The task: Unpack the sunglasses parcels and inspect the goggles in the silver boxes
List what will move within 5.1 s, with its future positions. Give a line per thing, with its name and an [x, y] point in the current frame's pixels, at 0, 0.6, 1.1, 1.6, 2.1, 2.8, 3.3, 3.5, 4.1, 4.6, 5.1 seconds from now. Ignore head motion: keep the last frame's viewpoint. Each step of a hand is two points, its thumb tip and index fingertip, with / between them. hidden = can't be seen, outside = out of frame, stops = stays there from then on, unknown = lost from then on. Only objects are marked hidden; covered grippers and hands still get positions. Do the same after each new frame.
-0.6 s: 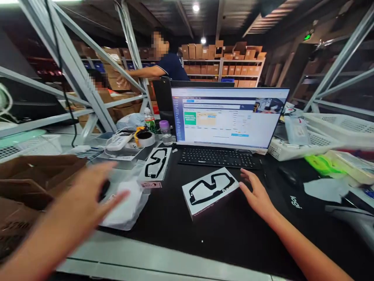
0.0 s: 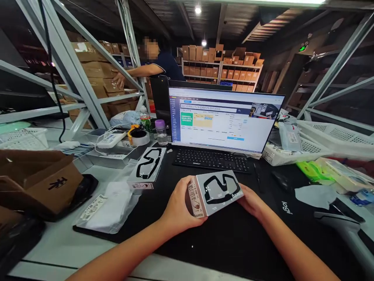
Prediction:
silver box sleeve with goggles print: [215, 194] [210, 188] [208, 189] [208, 186] [197, 203] [169, 214] [154, 210] [147, 213] [189, 172] [179, 173] [178, 168]
silver inner box tray: hidden hidden [238, 189] [245, 181] [247, 195] [232, 200] [231, 203] [231, 202] [232, 205] [227, 190] [228, 186]
left hand: [202, 213]/[193, 177] [195, 208]/[184, 176] [195, 199]/[185, 175] [195, 199]/[186, 175] [181, 217]/[176, 189] [151, 226]/[146, 197] [128, 220]/[126, 187] [119, 217]/[121, 179] [190, 165]/[182, 141] [176, 174]/[173, 153] [180, 169]/[168, 151]
right hand: [231, 186]/[227, 185] [231, 185]/[229, 185] [233, 183]/[234, 188] [247, 173]/[248, 181] [253, 191]/[256, 199] [247, 194]/[249, 201] [251, 198]/[251, 204] [251, 197]/[250, 204] [250, 221]/[246, 181] [239, 207]/[247, 181] [237, 201]/[248, 177]

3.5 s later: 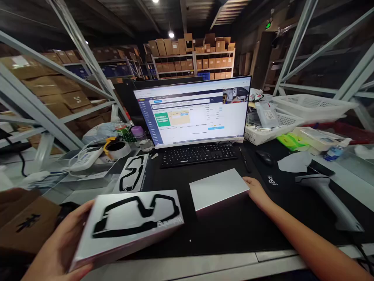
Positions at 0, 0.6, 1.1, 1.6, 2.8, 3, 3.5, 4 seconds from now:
silver box sleeve with goggles print: [131, 226] [172, 173] [162, 177] [161, 172] [157, 174] stops
silver inner box tray: [219, 190] [218, 194] [213, 181] [213, 177] [191, 217] stops
white paper tags: hidden hidden hidden hidden [182, 227] [180, 229] [195, 214] [202, 208]
left hand: [96, 240]/[93, 201] [170, 167]/[157, 144] [157, 179]/[151, 158] [161, 173]/[145, 159] [181, 250]/[188, 249] [178, 247]/[185, 245] [182, 225]/[185, 229] [189, 225]/[189, 223]
right hand: [238, 181]/[239, 187] [237, 204]/[231, 167] [227, 194]/[232, 167] [225, 188]/[232, 163] [247, 215]/[236, 226] [232, 187]/[224, 173] [223, 195]/[224, 166] [224, 194]/[224, 169]

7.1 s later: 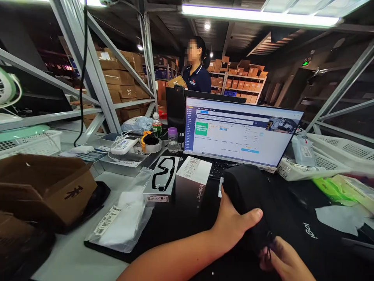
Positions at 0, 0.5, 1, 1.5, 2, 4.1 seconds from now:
black zippered glasses case: [248, 201] [252, 208] [253, 211] [255, 205] [247, 206] [259, 222]
left hand: [261, 213]/[239, 184] [271, 228]/[243, 187] [271, 228]/[245, 187] [261, 209]/[235, 178] [236, 183]/[247, 190] [269, 255]/[251, 214]
right hand: [263, 245]/[260, 257] [284, 242]/[268, 260] [263, 248]/[256, 258] [276, 246]/[278, 272] [280, 249]/[280, 236] [275, 231]/[273, 213]

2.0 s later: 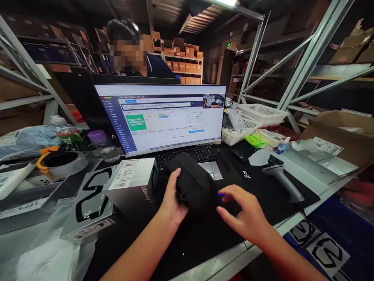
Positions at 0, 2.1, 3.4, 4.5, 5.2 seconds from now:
black zippered glasses case: [195, 186] [205, 193] [165, 254] [203, 211] [203, 208]
grey pouch with blue drawstring: hidden [209, 186] [166, 236] [200, 155] [198, 176]
left hand: [181, 169]/[192, 171] [216, 215]/[198, 191] [170, 276]/[164, 278] [201, 226]/[199, 223] [189, 195]/[185, 184]
right hand: [221, 207]/[219, 197] [218, 194]/[213, 181] [179, 243]/[176, 229] [209, 155]/[207, 152] [205, 183]/[194, 160]

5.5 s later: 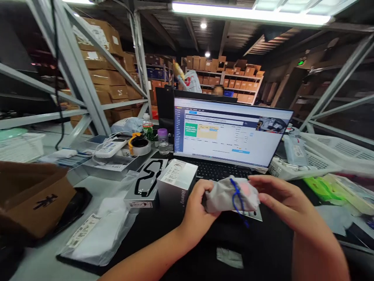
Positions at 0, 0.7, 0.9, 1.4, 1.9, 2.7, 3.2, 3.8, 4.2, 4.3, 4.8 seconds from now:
grey pouch with blue drawstring: [233, 196] [227, 198] [232, 197] [246, 186] [241, 191] [246, 190] [241, 227] [232, 224] [234, 225] [235, 222] [234, 228]
pink-framed sports sunglasses: hidden hidden hidden hidden [269, 191] [287, 179] [296, 173] [264, 176] [258, 179] [258, 178] [231, 198]
left hand: [224, 203]/[216, 196] [224, 202]/[217, 191] [228, 204]/[217, 194] [225, 209]/[216, 176] [209, 180]/[226, 188] [215, 189]/[215, 192] [206, 207]/[213, 207] [240, 266]/[236, 231] [230, 217]/[220, 195] [231, 217]/[212, 180] [228, 213]/[227, 212]
right hand: [258, 196]/[251, 181] [250, 209]/[245, 215] [260, 206]/[252, 201] [271, 194]/[265, 194] [267, 203]/[264, 210] unknown

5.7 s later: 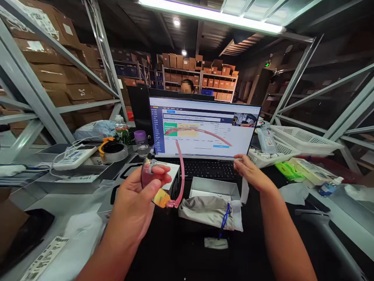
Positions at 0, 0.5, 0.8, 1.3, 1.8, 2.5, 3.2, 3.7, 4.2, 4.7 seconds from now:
pink-framed sports sunglasses: [167, 176] [191, 178] [210, 187] [207, 183] [218, 184] [215, 194] [211, 196] [211, 194] stops
small translucent protective sleeve: [245, 190] [231, 189] [233, 192] [237, 197] [241, 203] stops
light grey cleaning cloth: [293, 193] [293, 193] [293, 193] [293, 193] [293, 193] [293, 193] [293, 193] [294, 190] [301, 191] [300, 170]
left hand: [165, 177]/[162, 174] [187, 185]/[183, 182] [206, 199]/[198, 197] [192, 190]/[195, 186] [210, 245]/[213, 192] [202, 199]/[204, 178] [195, 196]/[202, 183] unknown
right hand: [235, 164]/[233, 160] [228, 184]/[227, 178] [230, 201]/[223, 194] [222, 202]/[217, 200] [244, 168]/[242, 174] [237, 174]/[235, 180] [264, 169]/[261, 162] [310, 181]/[311, 175] [283, 180]/[288, 180] [320, 159]/[321, 158]

